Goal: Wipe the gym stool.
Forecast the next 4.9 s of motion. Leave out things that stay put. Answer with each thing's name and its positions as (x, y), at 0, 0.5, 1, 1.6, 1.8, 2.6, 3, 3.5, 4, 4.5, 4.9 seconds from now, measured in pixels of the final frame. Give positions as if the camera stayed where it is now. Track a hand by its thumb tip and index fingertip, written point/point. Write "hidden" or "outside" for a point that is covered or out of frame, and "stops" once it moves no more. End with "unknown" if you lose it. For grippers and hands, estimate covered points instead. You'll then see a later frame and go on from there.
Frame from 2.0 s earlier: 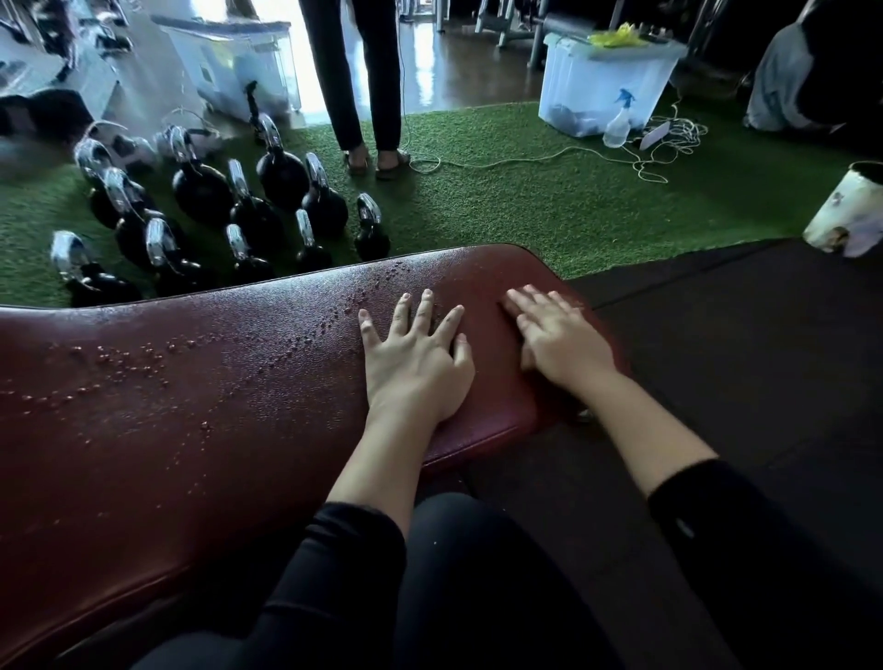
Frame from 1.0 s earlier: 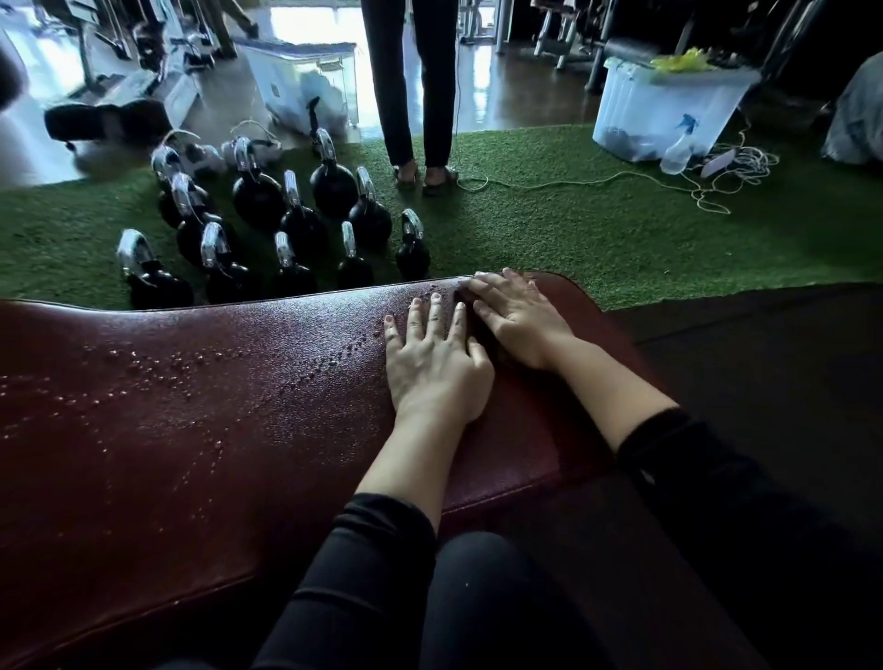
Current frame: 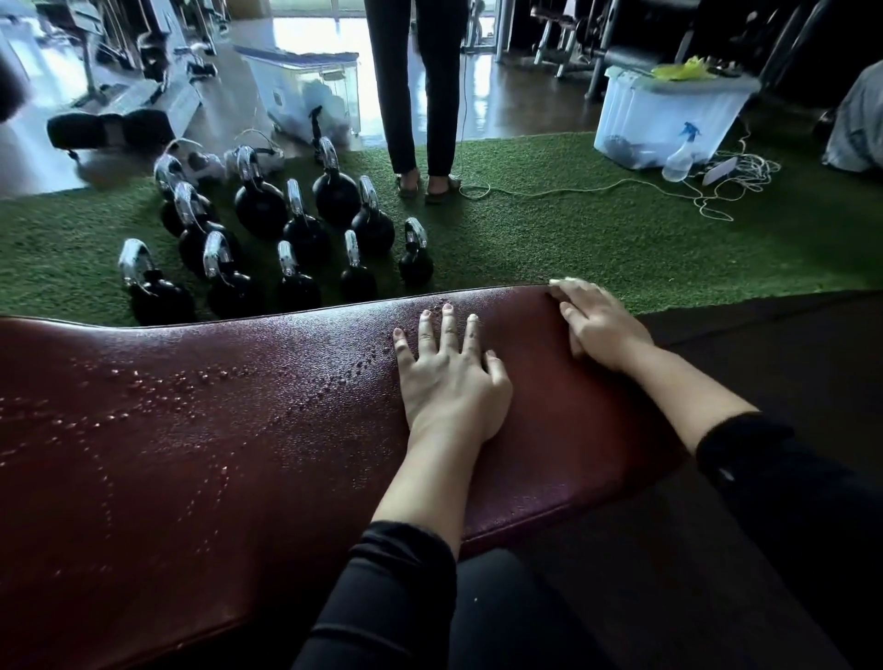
dark reddish-brown cloth: (564, 307) (528, 294) (513, 346) (489, 316) (427, 314) (425, 364) (416, 322) (431, 413) (428, 431) (470, 452) (464, 519)
left hand: (491, 345)/(470, 301) (487, 344)/(470, 300) (492, 338)/(472, 304) (354, 349)/(330, 310) (348, 347)/(329, 305) (342, 345)/(323, 304) (341, 346)/(324, 305) (341, 369)/(323, 325) (334, 398)/(323, 348) stops
right hand: (563, 305)/(551, 282) (524, 284)/(513, 275) (500, 335)/(493, 301) (481, 303)/(475, 279) (410, 295)/(402, 280) (402, 345)/(379, 314) (399, 306)/(386, 284) (412, 405)/(386, 361) (407, 419)/(388, 371) (451, 436)/(430, 391) (455, 530)/(415, 476)

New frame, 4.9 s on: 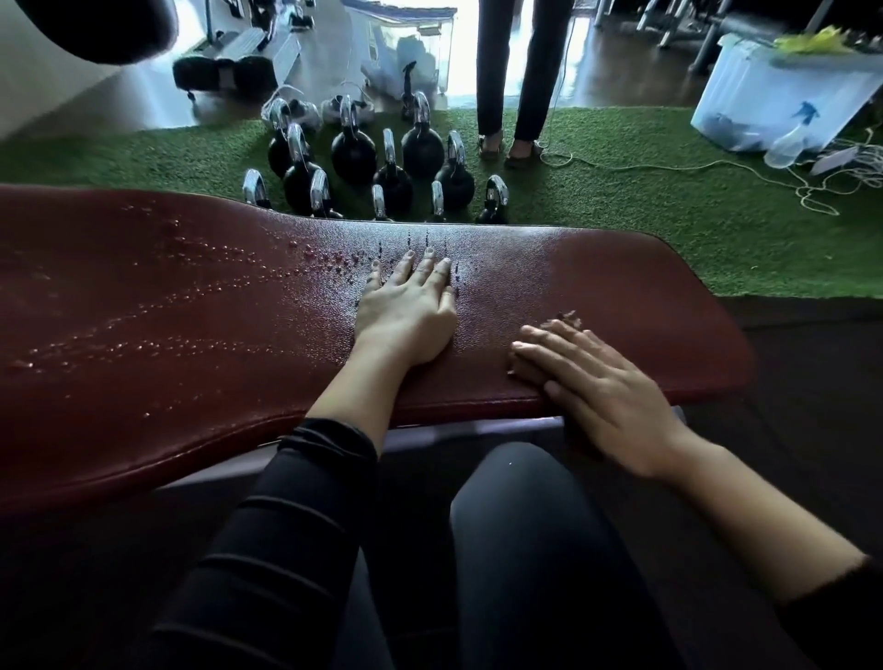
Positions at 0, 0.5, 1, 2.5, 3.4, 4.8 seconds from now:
dark reddish-brown cloth: (555, 376) (519, 372) (468, 313) (441, 247) (418, 283) (393, 314)
left hand: (449, 285)/(445, 247) (446, 285)/(442, 247) (351, 272)/(329, 235) (341, 267)/(328, 227) (339, 267)/(329, 230) (244, 301)/(241, 258)
right hand: (547, 381)/(518, 343) (505, 369)/(475, 327) (450, 301)/(431, 258) (427, 230)/(423, 210) (403, 279)/(396, 241) (380, 317)/(362, 280)

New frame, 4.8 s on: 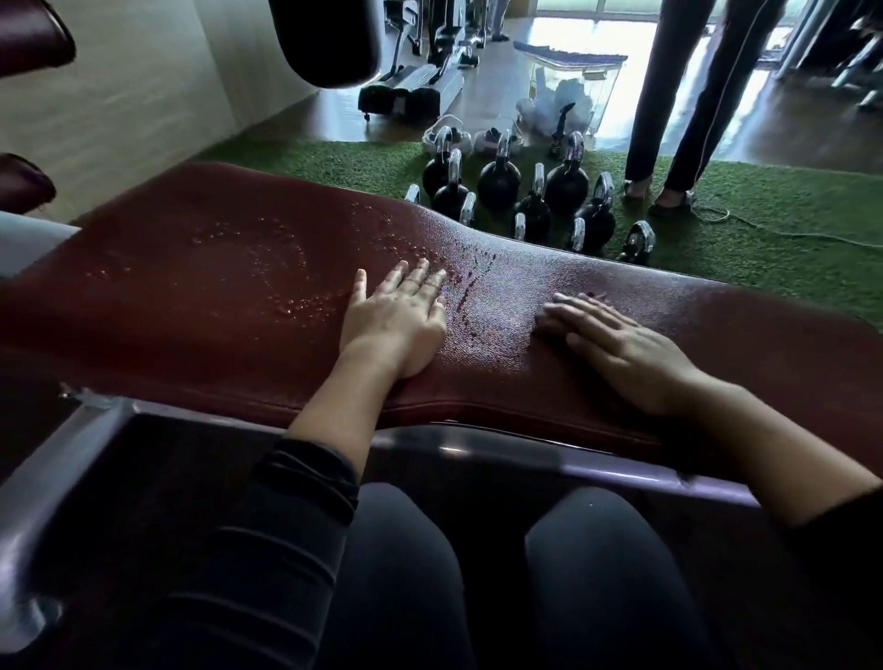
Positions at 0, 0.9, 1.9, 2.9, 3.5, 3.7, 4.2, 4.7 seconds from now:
dark reddish-brown cloth: (568, 334) (498, 339) (512, 327) (490, 262) (490, 254) (451, 258) (468, 279) (462, 291)
left hand: (440, 295)/(441, 259) (440, 293)/(443, 259) (432, 271)/(424, 236) (414, 248)/(399, 213) (410, 248)/(398, 212) (412, 248)/(398, 214) (410, 250)/(398, 217) (326, 292)/(316, 252)
right hand: (560, 335)/(543, 298) (481, 340)/(464, 301) (504, 331)/(481, 294) (478, 244)/(471, 219) (481, 240)/(474, 217) (438, 246)/(427, 217) (455, 275)/(441, 240) (448, 284)/(439, 247)

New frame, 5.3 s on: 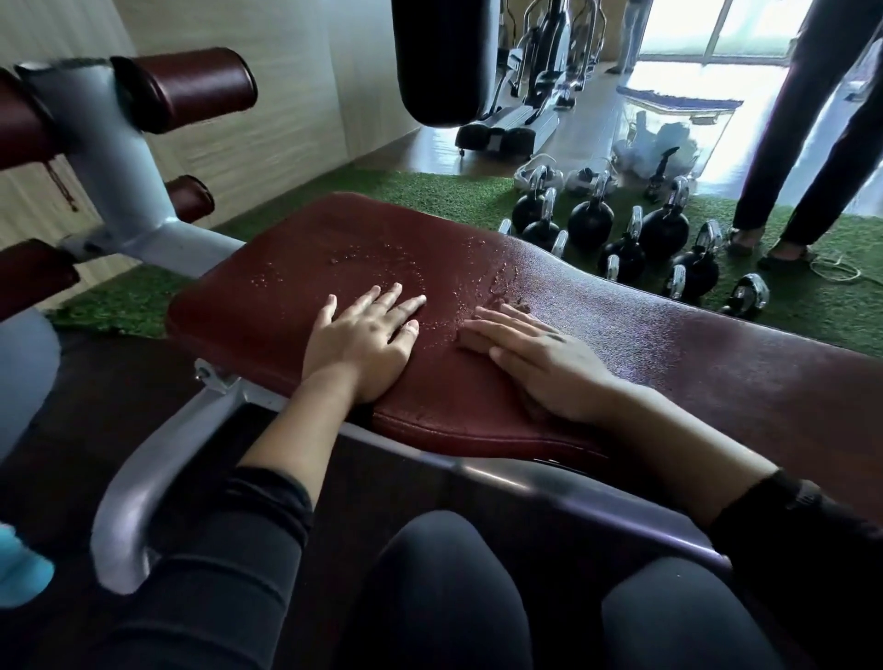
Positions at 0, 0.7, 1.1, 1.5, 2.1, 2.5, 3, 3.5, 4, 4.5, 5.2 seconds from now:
dark reddish-brown cloth: (499, 348) (519, 376) (491, 353) (541, 354) (456, 362) (494, 416) (471, 437) (460, 425) (497, 367) (472, 310) (469, 307)
left hand: (413, 319)/(425, 288) (411, 318)/(423, 290) (409, 318)/(423, 290) (408, 317)/(423, 290) (356, 324)/(371, 291) (352, 328)/(364, 294) (350, 326)/(364, 295) (347, 320)/(364, 292) (360, 315)/(367, 285) (406, 268)/(412, 237) (405, 267)/(409, 238)
right hand: (493, 347)/(467, 317) (524, 383)/(486, 354) (478, 346)/(454, 314) (548, 370)/(532, 313) (426, 358)/(424, 312) (487, 417)/(447, 385) (462, 444)/(415, 424) (435, 426)/(391, 407) (481, 362)/(439, 337) (464, 302)/(445, 273) (450, 298)/(453, 262)

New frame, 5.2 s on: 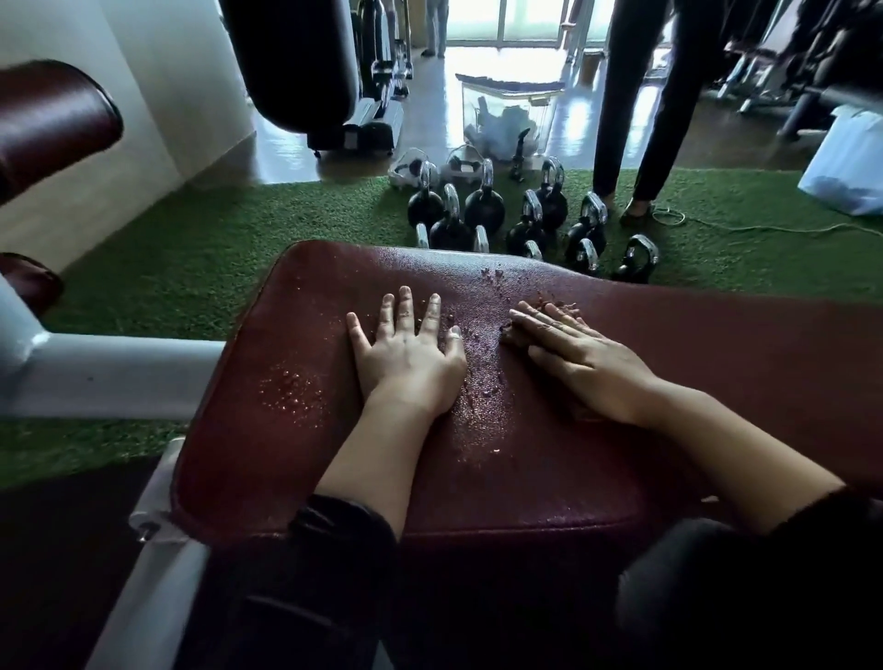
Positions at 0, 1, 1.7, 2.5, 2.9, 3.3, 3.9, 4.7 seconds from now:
dark reddish-brown cloth: (552, 354) (552, 286) (553, 303) (530, 353) (531, 359) (505, 351) (498, 364) (539, 431)
left hand: (451, 324)/(431, 286) (456, 315)/(433, 277) (455, 316)/(433, 277) (451, 314)/(434, 277) (443, 397)/(427, 342) (429, 389)/(421, 340) (412, 391)/(409, 342) (411, 393)/(410, 345)
right hand: (527, 349)/(508, 306) (542, 275)/(525, 254) (545, 292)/(527, 264) (516, 351)/(485, 315) (518, 357)/(494, 314) (490, 349)/(464, 316) (482, 360)/(450, 339) (540, 434)/(492, 406)

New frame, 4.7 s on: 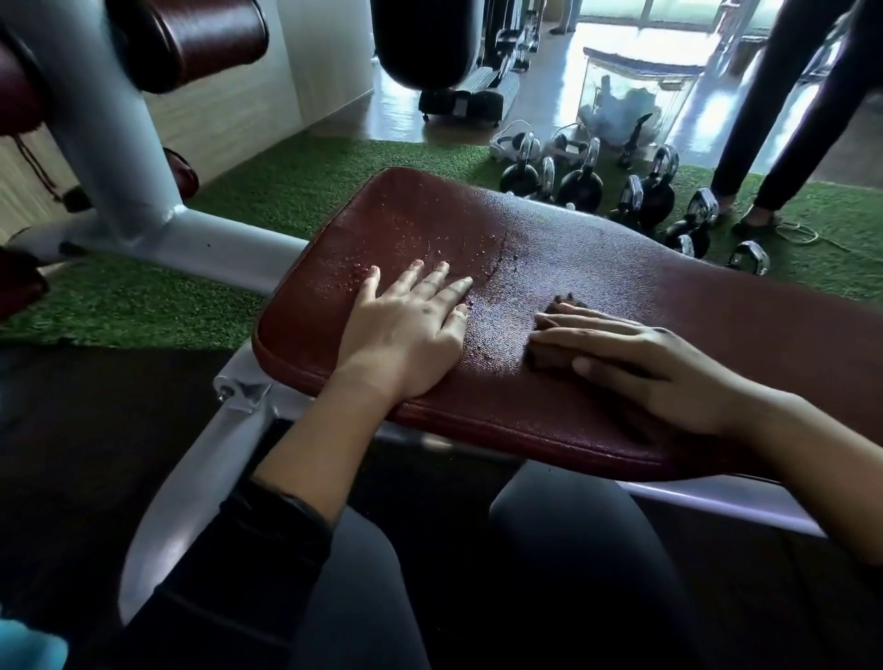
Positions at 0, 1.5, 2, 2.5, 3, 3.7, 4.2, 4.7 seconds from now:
dark reddish-brown cloth: (574, 356) (414, 400) (437, 356) (455, 320) (471, 290) (503, 251) (470, 251) (495, 264)
left hand: (462, 303)/(471, 265) (356, 300)/(380, 268) (356, 300)/(380, 268) (385, 271)/(394, 236) (390, 246)/(400, 218) (390, 247)/(400, 219) (388, 248)/(399, 218) (391, 240)/(394, 206)
right hand: (573, 356)/(534, 327) (405, 405)/(362, 360) unknown

